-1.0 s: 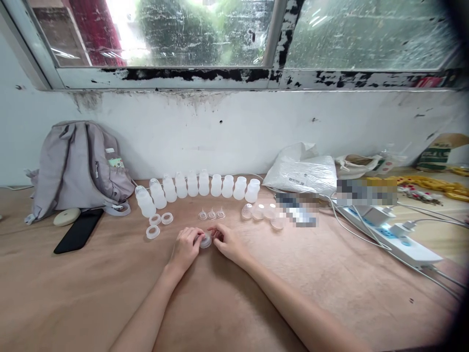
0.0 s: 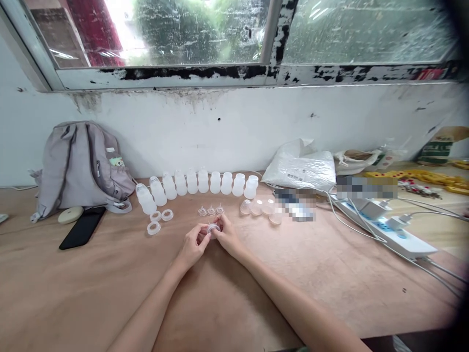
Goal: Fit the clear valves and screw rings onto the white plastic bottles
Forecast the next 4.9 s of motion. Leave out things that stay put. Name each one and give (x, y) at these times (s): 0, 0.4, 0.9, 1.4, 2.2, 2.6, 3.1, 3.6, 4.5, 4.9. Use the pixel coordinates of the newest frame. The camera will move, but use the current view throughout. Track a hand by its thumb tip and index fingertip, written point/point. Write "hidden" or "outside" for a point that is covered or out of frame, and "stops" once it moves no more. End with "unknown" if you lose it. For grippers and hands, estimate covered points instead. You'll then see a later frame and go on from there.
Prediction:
white plastic bottle: (215, 183) (215, 183) (215, 183) (215, 183) (215, 183) (215, 183) (215, 184) (213, 190) (209, 233) (209, 232)
white screw ring: (212, 228) (215, 228) (213, 233) (212, 229) (211, 232) (210, 236) (198, 223) (187, 218) (194, 224) (195, 226)
clear silicone valve: (211, 230) (215, 230) (210, 231) (209, 228) (209, 232) (209, 235) (197, 223) (187, 218) hidden hidden
left hand: (210, 235)/(212, 230) (213, 235)/(214, 229) (211, 230)/(210, 229) (209, 228)/(209, 226) (209, 230)/(208, 229) (209, 227)/(208, 233) (191, 217)/(196, 224) (181, 215)/(185, 220) (190, 215)/(194, 223) (195, 218)/(195, 224)
right hand: (215, 230)/(215, 225) (217, 229)/(217, 225) (210, 229)/(211, 229) (212, 229)/(212, 227) (217, 226)/(210, 227) (219, 227)/(213, 232) (221, 185)/(220, 174) (219, 187)/(218, 186) (206, 243)/(208, 227) (209, 241)/(210, 228)

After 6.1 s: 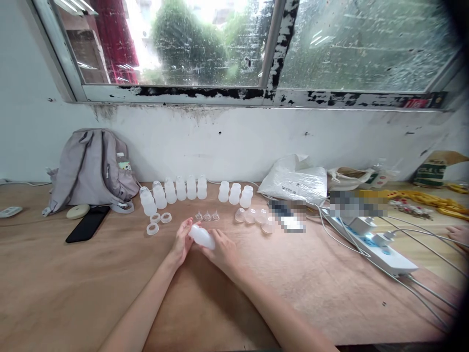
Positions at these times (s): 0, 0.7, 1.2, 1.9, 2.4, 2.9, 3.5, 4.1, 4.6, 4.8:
white plastic bottle: (204, 238) (198, 253) (199, 241) (198, 245) (203, 251) (206, 251) (204, 252) (203, 257) (201, 258) (206, 220)
white screw ring: (193, 231) (188, 239) (197, 222) (201, 224) (211, 232) (213, 231) (208, 231) (205, 236) (205, 237) (215, 208)
clear silicone valve: (185, 224) (179, 227) (196, 213) (201, 216) (215, 225) (215, 223) (210, 223) (206, 228) (207, 229) hidden
clear plastic cap: (240, 215) (240, 215) (240, 215) (239, 215) (222, 219) (215, 223) (209, 224) (205, 232) (208, 229) (219, 203)
left hand: (192, 222)/(192, 220) (194, 229)/(191, 224) (198, 226)/(205, 224) (197, 225)/(207, 229) (216, 249)/(216, 237) (217, 250)/(215, 237) (214, 248)/(207, 232) (213, 255)/(210, 236) (215, 254)/(210, 234) (201, 237)/(194, 220)
right hand: (203, 247)/(206, 236) (194, 248)/(197, 250) (219, 225)/(218, 219) (237, 214)/(241, 209) (227, 218)/(224, 215) (219, 223)/(216, 218) (213, 225)/(208, 221) (208, 237)/(204, 227) (209, 237)/(207, 224) (219, 209)/(219, 198)

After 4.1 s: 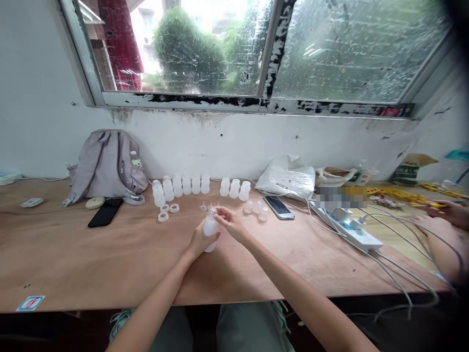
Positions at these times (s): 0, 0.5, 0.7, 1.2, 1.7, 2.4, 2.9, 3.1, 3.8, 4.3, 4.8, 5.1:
white plastic bottle: (210, 235) (208, 234) (212, 205) (215, 186) stops
white screw ring: (211, 219) (211, 218) (220, 195) (217, 179) stops
white screw ring: (174, 207) (174, 207) (174, 207) (174, 207) (176, 207) (197, 223) (205, 217) (208, 217) (208, 222) (206, 222) (211, 218) (212, 220)
clear silicone valve: (212, 212) (213, 212) hidden hidden hidden (215, 173) stops
clear silicone valve: (218, 206) (218, 206) (218, 206) (218, 206) (218, 206) (218, 206) (212, 217) (214, 216) (208, 221) (207, 220) (211, 218) (212, 219)
clear plastic cap: (213, 212) (214, 212) (223, 191) (218, 175) stops
left hand: (218, 234)/(215, 220) (219, 233)/(214, 218) (207, 221)/(201, 208) (193, 216)/(194, 210) (183, 215)/(180, 206) (201, 226)/(200, 214) (209, 221)/(207, 212) (213, 219)/(210, 212) (214, 228)/(210, 217) (204, 213)/(204, 217) (212, 222)/(214, 217) (212, 224)/(214, 219)
right hand: (214, 216)/(211, 210) (215, 216)/(213, 208) (223, 196)/(223, 188) (217, 180)/(217, 174) (217, 178)/(218, 172) (219, 208)/(219, 208) (215, 224)/(208, 213) (217, 221)/(211, 212) (218, 223)/(210, 216) (211, 224)/(208, 220) (214, 219)/(216, 220) (215, 221)/(217, 219)

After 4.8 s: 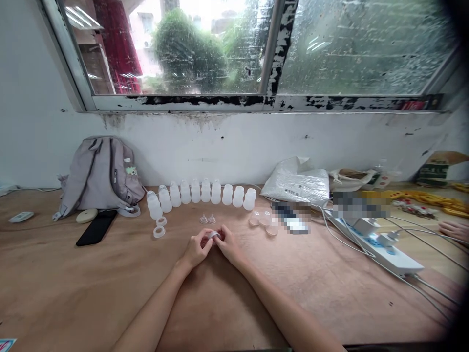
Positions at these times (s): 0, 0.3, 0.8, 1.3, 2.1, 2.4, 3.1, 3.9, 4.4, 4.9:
white plastic bottle: (227, 195) (227, 195) (227, 195) (227, 195) (227, 195) (227, 195) (228, 214) (212, 238) stops
white screw ring: (212, 235) (213, 237) (215, 236) (209, 234) (201, 232) (199, 231) (196, 228) (198, 231) (202, 230) (202, 233)
clear silicone valve: (211, 237) (213, 238) (214, 238) (209, 235) (200, 231) (197, 230) (196, 228) hidden hidden (197, 232)
left hand: (213, 241)/(216, 234) (212, 243)/(216, 236) (212, 244)/(217, 237) (209, 237)/(212, 234) (207, 233)/(199, 221) (205, 230)/(202, 227) (201, 225)/(201, 225) (192, 223)/(198, 229) (199, 226)/(197, 226) (200, 229)/(195, 219)
right hand: (215, 236)/(217, 237) (217, 238)/(218, 236) (219, 239)/(219, 236) (214, 235)/(214, 237) (220, 229)/(217, 223) (229, 207)/(226, 196) (227, 204)/(229, 206) (212, 246)/(214, 234) (216, 241)/(216, 227) (216, 244)/(215, 230)

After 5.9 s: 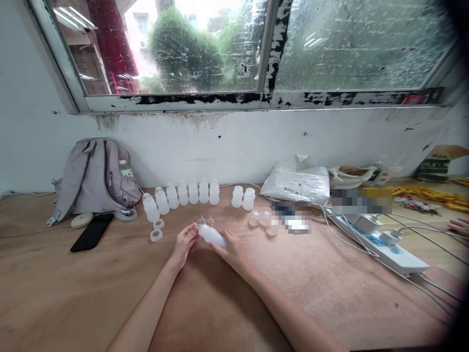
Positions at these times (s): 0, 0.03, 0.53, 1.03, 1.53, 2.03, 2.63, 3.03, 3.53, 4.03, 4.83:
white plastic bottle: (214, 237) (214, 237) (208, 247) (206, 255) (201, 239) (204, 237) (208, 246) (200, 238) (205, 243) (204, 250) (206, 254)
white screw ring: (202, 230) (202, 231) (198, 239) (194, 240) (192, 225) (214, 229) (222, 244) (211, 233) (220, 242) (219, 251) (218, 254)
clear silicone valve: (198, 227) (198, 228) (189, 232) (186, 232) (186, 217) (218, 223) (228, 244) (217, 232) (225, 242) (225, 253) hidden
clear plastic cap: (254, 219) (254, 219) (254, 219) (254, 219) (254, 219) (252, 220) (243, 227) (230, 230) (225, 243) (225, 252) (222, 254)
left hand: (197, 229)/(198, 224) (198, 228)/(199, 225) (200, 231)/(201, 226) (199, 234)/(201, 228) (200, 233)/(201, 225) (209, 242)/(203, 225) (210, 245)/(207, 235) (192, 231)/(194, 231) (196, 234)/(197, 236) (197, 237)/(200, 241) (198, 244)/(202, 248)
right hand: (212, 244)/(215, 234) (212, 244)/(215, 233) (203, 255)/(207, 243) (205, 246)/(203, 251) (234, 222)/(237, 216) (252, 219)/(256, 212) (244, 220)/(248, 218) (236, 231)/(232, 221) (226, 244)/(225, 232) (224, 251)/(226, 238) (221, 245)/(217, 247)

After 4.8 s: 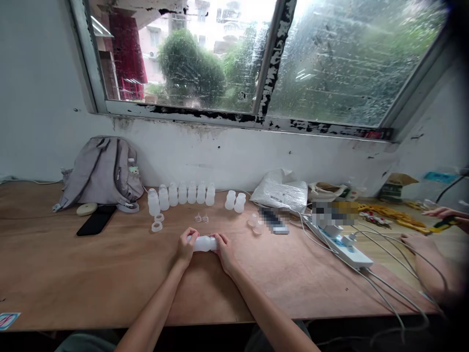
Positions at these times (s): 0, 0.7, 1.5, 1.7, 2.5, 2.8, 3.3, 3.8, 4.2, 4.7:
white plastic bottle: (203, 243) (212, 233) (221, 200) stops
white screw ring: (213, 243) (222, 229) (223, 192) stops
white screw ring: (156, 226) (156, 226) (156, 226) (156, 226) (156, 226) (156, 226) (166, 225) (200, 235) (206, 230) (205, 236)
clear silicone valve: (205, 218) (205, 218) (205, 218) (205, 218) (205, 218) (205, 218) (207, 219) (211, 229) (208, 232) (206, 235)
clear plastic cap: (217, 243) (226, 227) (224, 188) stops
left hand: (197, 234)/(199, 238) (205, 230)/(208, 229) (180, 228)/(180, 220) (181, 229)/(182, 221) (183, 227)/(182, 221) (183, 227)/(182, 222) (183, 228)/(183, 222) (202, 236)/(199, 227) (208, 234)/(206, 224) (207, 240)/(206, 233)
right hand: (217, 236)/(212, 238) (229, 224)/(226, 219) (221, 189)/(224, 186) (222, 188)/(226, 186) (220, 187)/(223, 185) (220, 185)/(222, 182) (210, 223)/(208, 221) (215, 232)/(214, 223) (210, 239)/(205, 229) (215, 239)/(207, 230)

